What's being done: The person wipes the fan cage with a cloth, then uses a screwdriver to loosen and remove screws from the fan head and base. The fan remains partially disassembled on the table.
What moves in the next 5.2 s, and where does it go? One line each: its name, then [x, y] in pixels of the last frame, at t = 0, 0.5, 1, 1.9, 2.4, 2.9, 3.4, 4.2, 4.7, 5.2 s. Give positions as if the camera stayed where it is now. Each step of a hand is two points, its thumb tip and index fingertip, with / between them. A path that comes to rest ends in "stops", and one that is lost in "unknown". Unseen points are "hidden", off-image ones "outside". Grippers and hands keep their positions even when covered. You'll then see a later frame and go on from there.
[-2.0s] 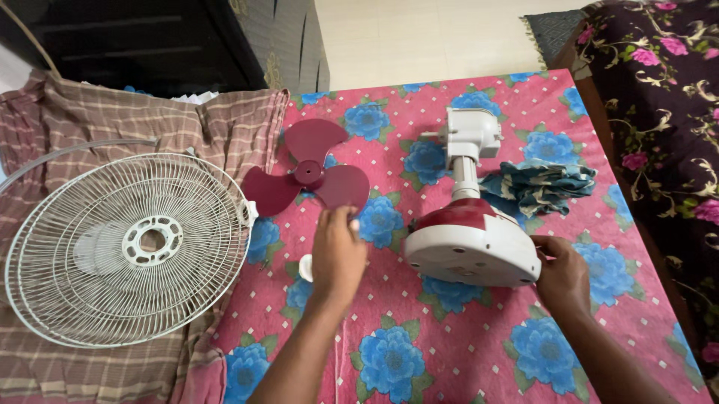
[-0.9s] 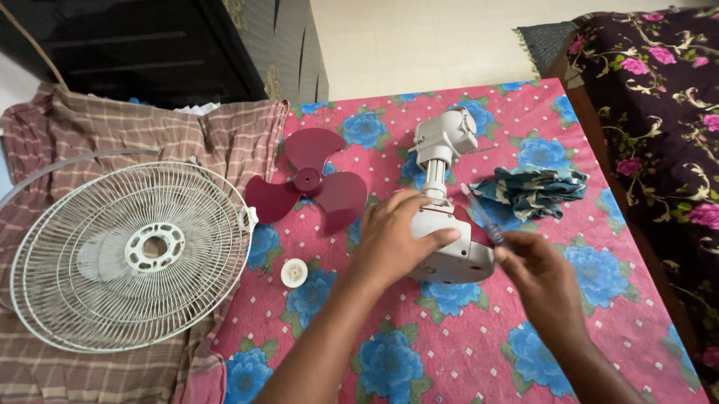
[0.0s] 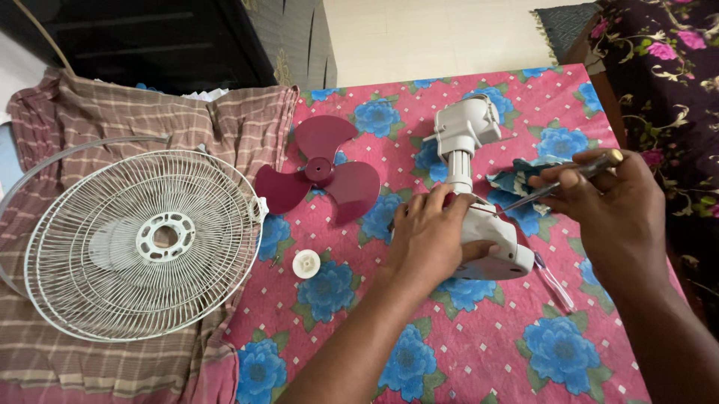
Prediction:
clear-handled screwdriver: [559, 185] [556, 187] [539, 190] [542, 192] [539, 189] [541, 181] [537, 184] [537, 188] [526, 227] [507, 186]
left hand: [496, 248]/[471, 196] [493, 253]/[470, 198] [497, 257]/[485, 220] [511, 236]/[498, 214] [509, 233]/[497, 215] [507, 233]/[495, 214] [509, 234]/[495, 216] [505, 233]/[493, 215] [504, 229]/[497, 215] [498, 217]/[490, 214]
right hand: [570, 172]/[582, 161] [561, 183]/[587, 149] [556, 187]/[556, 151] [566, 176]/[583, 154] [577, 166]/[578, 150] [574, 164]/[570, 141] [563, 166]/[565, 145] [571, 163]/[565, 150] [559, 190]/[536, 179] [517, 208]/[537, 164]

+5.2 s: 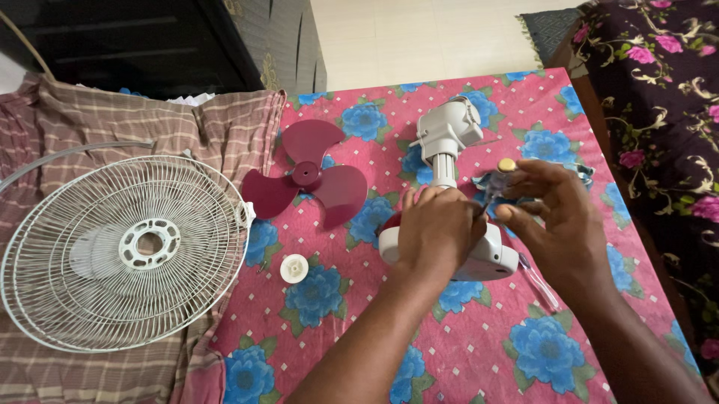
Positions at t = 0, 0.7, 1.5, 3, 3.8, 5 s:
clear-handled screwdriver: [492, 190] [505, 192] [520, 190] [523, 192] [515, 188] [500, 188]
left hand: [484, 220]/[476, 217] [480, 226]/[477, 215] [475, 231]/[474, 214] stops
right hand: [502, 210]/[520, 168] [516, 177]/[531, 152] [549, 168]/[558, 151] [542, 161]/[579, 160] [529, 162]/[550, 155] [522, 169]/[519, 146]

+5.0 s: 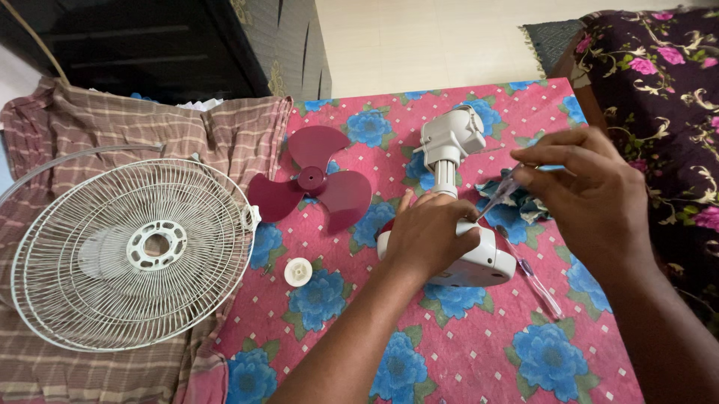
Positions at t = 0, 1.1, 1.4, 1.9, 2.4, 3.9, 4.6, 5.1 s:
clear-handled screwdriver: [501, 192] [505, 186] [502, 186] [559, 189] [502, 216] [571, 315] [535, 222] [507, 241]
left hand: [474, 234]/[471, 218] [473, 233]/[472, 217] [473, 231]/[473, 217] [464, 214]/[460, 211] [451, 203]/[455, 194] [458, 225]/[460, 217] [469, 265]/[482, 249] [472, 260]/[485, 254]
right hand: [522, 173]/[519, 151] [534, 169]/[523, 147] [530, 167]/[521, 149] [589, 160]/[576, 142] [469, 221]/[475, 214] [546, 251]/[532, 247] [568, 191]/[558, 175] [523, 234]/[508, 214]

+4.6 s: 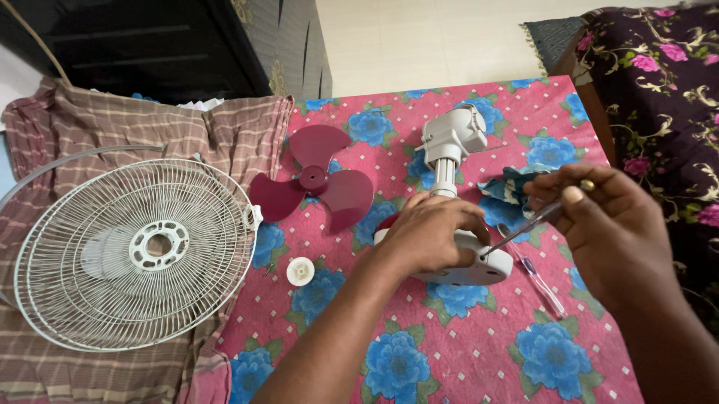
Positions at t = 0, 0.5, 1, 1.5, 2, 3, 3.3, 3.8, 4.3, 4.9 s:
white and maroon fan body: [445, 190] [442, 190] [441, 192] [428, 187] [422, 184] [426, 188] [425, 192] [427, 194] [428, 192] [442, 186]
clear-handled screwdriver: [537, 219] [509, 238] [516, 236] [503, 224] [496, 226] [492, 235] [492, 236] [535, 291] [496, 323] [493, 321]
left hand: [470, 263]/[483, 246] [473, 257]/[486, 252] [471, 261]/[482, 255] [479, 262]/[478, 247] [457, 255]/[469, 246] [448, 262]/[468, 216] [447, 265]/[465, 223] [425, 273]/[453, 223] [434, 260]/[447, 209] [431, 272]/[449, 220]
right hand: [570, 189]/[560, 172] [525, 232]/[510, 212] [541, 236]/[525, 206] [525, 219]/[512, 200] [525, 220]/[518, 191] [514, 234]/[499, 210] [520, 224]/[507, 206] [525, 239]/[525, 229] [485, 265]/[496, 250] [489, 287]/[506, 269]

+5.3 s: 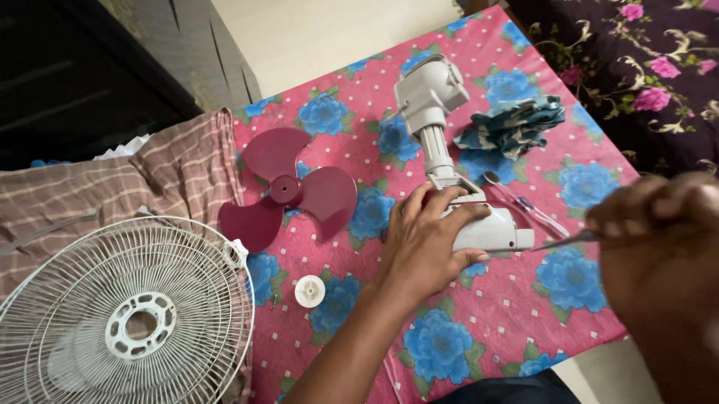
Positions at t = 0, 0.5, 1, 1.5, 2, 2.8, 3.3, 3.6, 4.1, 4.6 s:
white and maroon fan body: [442, 172] [440, 174] [438, 178] [437, 178] stops
clear-handled screwdriver: [579, 238] [566, 225] [561, 213] [556, 205] [546, 214] [550, 209] [554, 199] [542, 205] [547, 218] [547, 209]
left hand: [484, 264]/[485, 212] [486, 259]/[486, 208] [485, 255]/[486, 206] [484, 255]/[484, 206] [483, 257]/[482, 207] [479, 255]/[477, 206] [477, 255]/[478, 206] [496, 242]/[494, 216] [495, 238]/[506, 229] [495, 238]/[508, 227]
right hand: [703, 204]/[667, 234] [663, 184]/[635, 217] [653, 157]/[628, 186] [637, 135]/[616, 170] [593, 168]/[567, 187] [590, 166]/[596, 166] [630, 145]/[585, 174] [616, 151]/[578, 178] [619, 150]/[607, 191] [618, 123]/[581, 187]

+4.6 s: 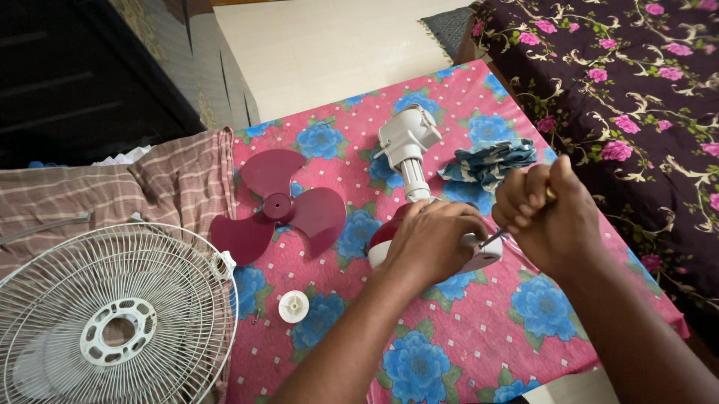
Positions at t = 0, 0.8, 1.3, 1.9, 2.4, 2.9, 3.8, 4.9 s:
white and maroon fan body: [418, 195] [422, 199] [423, 202] [430, 205] stops
clear-handled screwdriver: [513, 222] [536, 240] [557, 263] [562, 270] [556, 281] [543, 275] [536, 280] [540, 289]
left hand: [471, 249]/[482, 240] [474, 269]/[476, 228] [483, 253]/[483, 231] [489, 256]/[489, 229] [489, 265]/[493, 236] [485, 268]/[490, 244] [490, 261]/[491, 242] [483, 274]/[491, 249]
right hand: [569, 152]/[541, 204] [552, 228]/[551, 230] [566, 274]/[567, 265] [558, 281]/[557, 263] [546, 287]/[548, 283] [573, 282]/[556, 270] [574, 294]/[542, 279] [531, 297]/[519, 284]

